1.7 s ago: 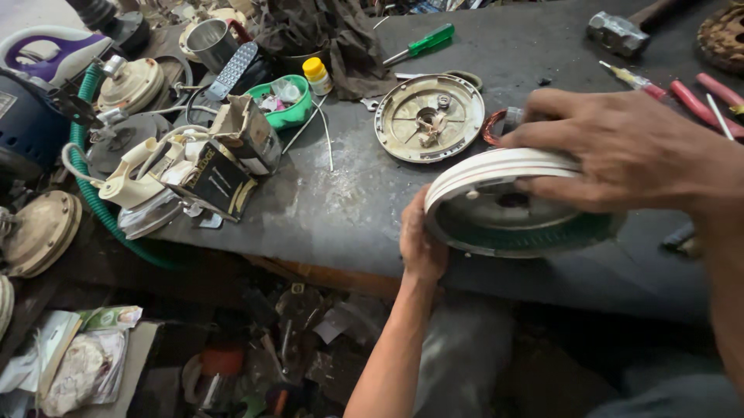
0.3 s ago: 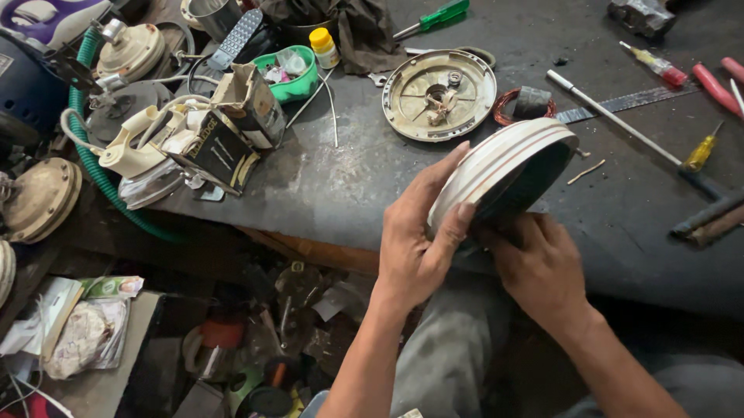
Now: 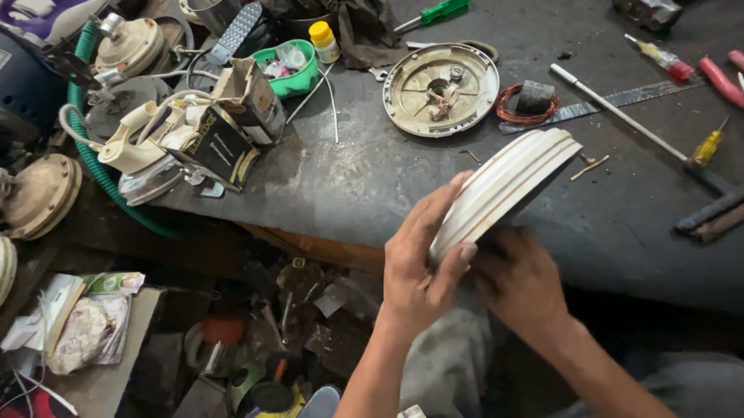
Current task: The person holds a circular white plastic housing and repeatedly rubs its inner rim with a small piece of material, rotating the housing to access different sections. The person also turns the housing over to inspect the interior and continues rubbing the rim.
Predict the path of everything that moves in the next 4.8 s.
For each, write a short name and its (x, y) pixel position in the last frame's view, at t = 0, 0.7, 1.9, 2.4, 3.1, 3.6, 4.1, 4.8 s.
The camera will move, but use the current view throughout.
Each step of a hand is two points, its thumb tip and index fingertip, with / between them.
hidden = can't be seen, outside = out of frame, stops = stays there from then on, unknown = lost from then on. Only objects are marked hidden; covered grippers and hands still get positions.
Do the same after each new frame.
round white fan motor housing: (506, 197) (492, 213) (529, 202) (505, 208) (473, 212) (458, 214) (463, 217) (473, 219)
small dark sandpaper piece: hidden hidden (546, 222) (503, 246) (547, 239) (540, 239) (517, 255) hidden
left hand: (470, 241)/(454, 187) (456, 265)/(426, 201) (504, 248)/(471, 177) (468, 259)/(441, 187) (437, 254)/(412, 183) (413, 248)/(396, 185) (424, 253)/(404, 188) (447, 266)/(423, 195)
right hand: (487, 264)/(481, 249) (494, 272)/(478, 254) (526, 250)/(510, 236) (505, 269)/(477, 251) (553, 248)/(539, 219) (538, 250)/(545, 227) (494, 255)/(502, 243) (482, 274)/(475, 258)

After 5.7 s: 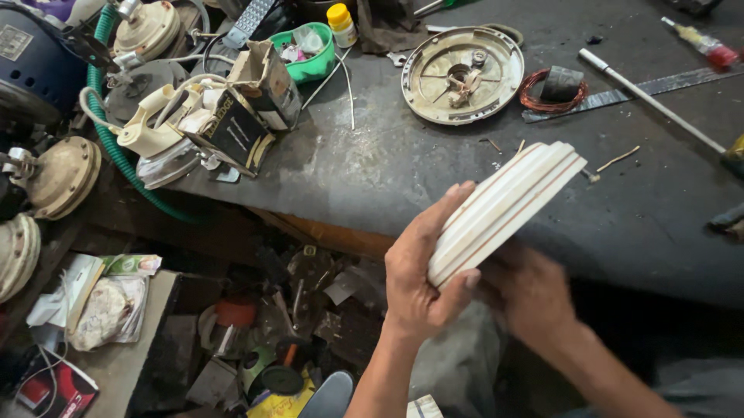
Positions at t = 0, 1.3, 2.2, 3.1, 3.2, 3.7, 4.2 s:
round white fan motor housing: (506, 214) (516, 216) (511, 203) (569, 165) (567, 166) (544, 183) (531, 188)
left hand: (476, 266)/(453, 195) (489, 267)/(463, 196) (483, 248)/(433, 170) (518, 220)/(478, 151) (513, 226)/(487, 161) (482, 257)/(451, 185) (470, 266)/(429, 194)
right hand: (485, 280)/(478, 258) (515, 256)/(507, 246) (505, 269)/(502, 258) (590, 209)/(587, 194) (557, 224)/(557, 210) (529, 259)/(521, 242) (527, 254)/(523, 240)

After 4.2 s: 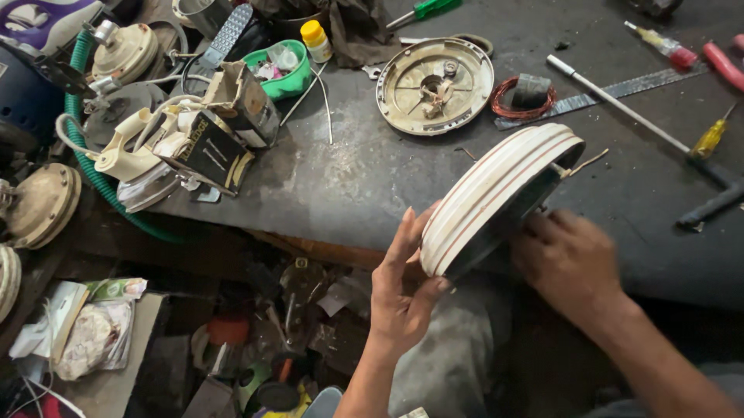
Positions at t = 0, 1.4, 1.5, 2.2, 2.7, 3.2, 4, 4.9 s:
round white fan motor housing: (502, 202) (510, 202) (510, 206) (516, 205) (514, 205) (506, 205) (519, 204) (524, 188)
small dark sandpaper piece: hidden hidden hidden hidden (565, 217) (583, 214) (574, 221) hidden
left hand: (449, 280)/(405, 211) (462, 281)/(420, 214) (459, 282)/(421, 212) (467, 281)/(432, 210) (467, 285)/(429, 210) (463, 282)/(417, 209) (471, 278)/(435, 205) (485, 264)/(452, 191)
right hand: (507, 264)/(503, 250) (513, 268)/(505, 257) (509, 277)/(504, 268) (507, 280)/(492, 261) (576, 234)/(569, 209) (584, 224)/(576, 199) (565, 231)/(564, 204) (529, 261)/(517, 245)

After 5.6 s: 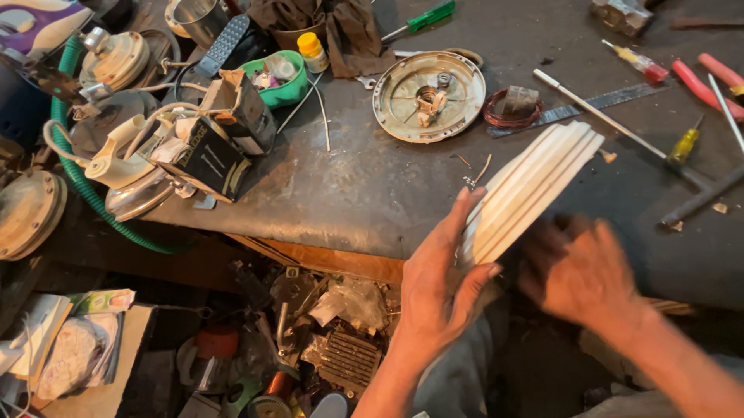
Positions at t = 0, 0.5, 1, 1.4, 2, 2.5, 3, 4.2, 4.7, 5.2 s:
round white fan motor housing: (530, 193) (528, 201) (512, 200) (513, 197) (515, 209) (504, 208) (500, 211) (464, 249) (460, 258) (461, 256)
left hand: (497, 266)/(464, 190) (496, 266)/(462, 190) (485, 259)/(448, 186) (486, 260)/(448, 189) (493, 270)/(456, 193) (474, 278)/(433, 204) (466, 282)/(427, 208) (446, 282)/(405, 217) (440, 289)/(397, 224) (438, 288)/(393, 225)
right hand: (518, 277)/(515, 245) (514, 282)/(512, 251) (506, 281)/(509, 247) (512, 274)/(511, 249) (512, 280)/(506, 249) (504, 288)/(498, 251) (500, 289)/(496, 252) (480, 318)/(470, 288) (467, 333)/(458, 293) (474, 326)/(461, 293)

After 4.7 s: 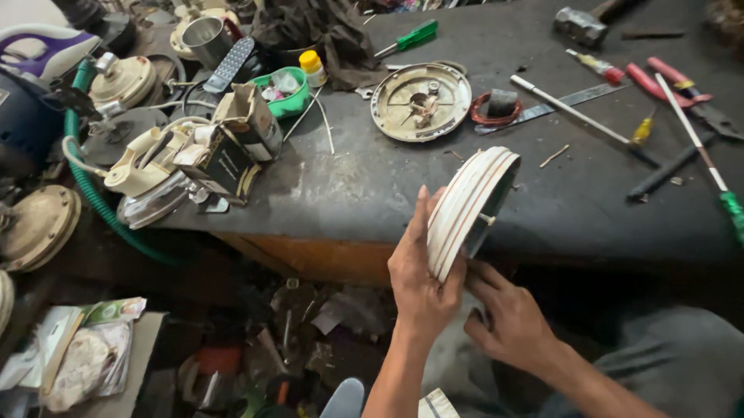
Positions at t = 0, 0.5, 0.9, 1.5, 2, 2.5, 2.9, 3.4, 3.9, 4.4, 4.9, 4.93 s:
round white fan motor housing: (473, 212) (473, 215) (482, 207) (490, 198) (539, 185) (515, 186) (515, 177) (518, 178) (518, 177) (509, 180) stops
left hand: (457, 243)/(421, 187) (455, 246)/(416, 192) (463, 243)/(422, 185) (459, 237)/(426, 185) (489, 225)/(476, 156) (476, 230)/(493, 161) (478, 229)/(492, 167) (482, 229)/(500, 172) (483, 229)/(503, 170) (476, 227)/(492, 170) (481, 221)/(502, 169) (480, 221)/(499, 169)
right hand: (478, 304)/(468, 268) (485, 295)/(471, 264) (482, 285)/(472, 260) (498, 280)/(491, 239) (531, 259)/(521, 214) (517, 276)/(501, 233) (517, 276)/(497, 234) (507, 279)/(496, 241) (508, 288)/(500, 259) (512, 270)/(500, 237) (508, 270)/(495, 238) (508, 272)/(494, 240)

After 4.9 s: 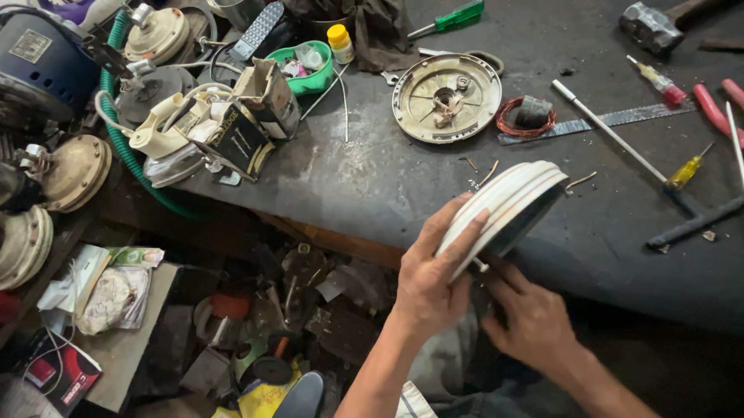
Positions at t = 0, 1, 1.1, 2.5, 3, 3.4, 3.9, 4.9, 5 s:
round white fan motor housing: (501, 221) (505, 226) (500, 228) (484, 227) (487, 231) (489, 234) (479, 234) (452, 237) (445, 237)
small dark sandpaper piece: hidden hidden hidden hidden hidden (466, 345) (467, 341) (539, 294) (543, 282)
left hand: (463, 256)/(485, 212) (457, 268)/(485, 223) (456, 269)/(482, 222) (461, 267)/(443, 204) (465, 273)/(449, 209) (469, 278)/(451, 211) (462, 275)/(439, 210) (431, 249)/(409, 194) (409, 237)/(393, 192)
right hand: (496, 298)/(487, 264) (492, 311)/(487, 272) (490, 321)/(480, 274) (469, 321)/(464, 273) (463, 342)/(460, 288) (461, 354)/(455, 298) (447, 349)/(442, 298) (542, 294)/(535, 280) (539, 289)/(539, 263)

